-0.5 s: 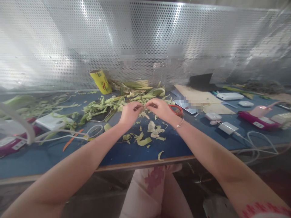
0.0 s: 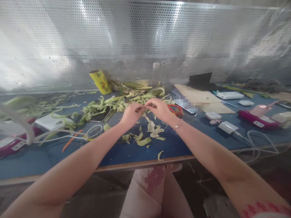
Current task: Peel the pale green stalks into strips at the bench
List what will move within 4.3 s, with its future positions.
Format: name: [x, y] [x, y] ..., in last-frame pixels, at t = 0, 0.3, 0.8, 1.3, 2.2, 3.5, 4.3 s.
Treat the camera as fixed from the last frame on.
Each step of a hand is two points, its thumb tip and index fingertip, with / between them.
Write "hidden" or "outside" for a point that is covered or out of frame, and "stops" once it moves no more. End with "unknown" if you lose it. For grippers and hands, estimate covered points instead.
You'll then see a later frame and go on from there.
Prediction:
pale green stalk: [144, 115] [144, 115] [144, 115] [144, 114] [137, 123] [142, 126] [143, 126]
right hand: [147, 107]/[146, 108] [147, 106]/[147, 108] [149, 105]/[147, 106] [146, 108]/[145, 108] [146, 108]/[146, 110] [146, 113]/[147, 111] [148, 110]/[148, 112]

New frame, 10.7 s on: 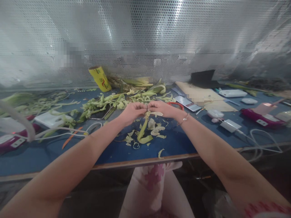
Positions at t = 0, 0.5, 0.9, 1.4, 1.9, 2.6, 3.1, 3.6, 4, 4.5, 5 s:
pale green stalk: [144, 125] [142, 124] [142, 123] [141, 123] [142, 123] [139, 121] [141, 120] [140, 120] stops
right hand: [147, 109]/[150, 112] [149, 110]/[148, 110] [148, 109]/[148, 110] [148, 110]/[149, 111] [149, 110]/[151, 112] [151, 110]/[152, 111] [151, 108]/[152, 108] [150, 109]/[149, 109] [151, 106]/[151, 108] [149, 107]/[150, 109] [151, 103]/[151, 104]

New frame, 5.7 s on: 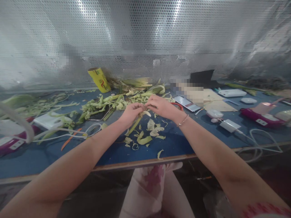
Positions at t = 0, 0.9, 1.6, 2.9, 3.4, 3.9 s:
left hand: [145, 111]/[144, 111] [145, 106]/[143, 109] [141, 107]/[139, 110] stops
right hand: [148, 107]/[146, 110] [147, 108]/[149, 112] [150, 106]/[152, 111] [149, 111]/[150, 113] stops

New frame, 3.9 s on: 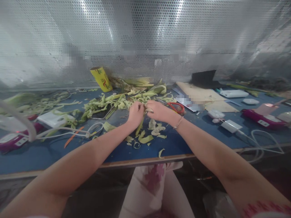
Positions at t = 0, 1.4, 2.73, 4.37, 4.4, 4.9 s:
pale green stalk: [141, 122] [140, 122] [137, 116] [134, 112] stops
red and yellow handled scissors: [176, 108] [176, 108] [167, 111] [161, 108] stops
left hand: [141, 105]/[142, 109] [142, 104]/[142, 109] [145, 111]/[147, 109] [138, 106]/[139, 101] stops
right hand: [150, 112]/[150, 113] [148, 113]/[151, 114] [169, 111]/[169, 107] [162, 109]/[158, 102] stops

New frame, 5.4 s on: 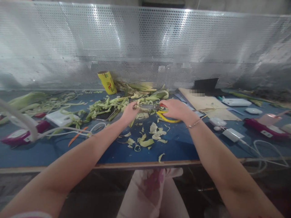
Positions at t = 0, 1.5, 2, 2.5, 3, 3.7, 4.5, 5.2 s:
pale green stalk: [137, 115] [139, 111] [140, 111] [139, 111] [141, 109] [146, 109] [141, 116] [144, 119]
red and yellow handled scissors: [162, 112] [163, 111] [163, 111] [163, 111] [167, 116] [177, 114] stops
left hand: [140, 109]/[139, 105] [139, 109]/[138, 105] [139, 108]/[138, 105] [139, 108]/[138, 105] [143, 107]/[140, 103] [148, 111]/[147, 106] [147, 106]/[146, 109] [148, 109]/[145, 108]
right hand: [164, 113]/[160, 106] [164, 112]/[160, 106] [166, 111]/[161, 105] [167, 111]/[163, 107] [164, 106]/[163, 105] [149, 107]/[151, 111] [149, 108]/[149, 112] [149, 108]/[150, 109]

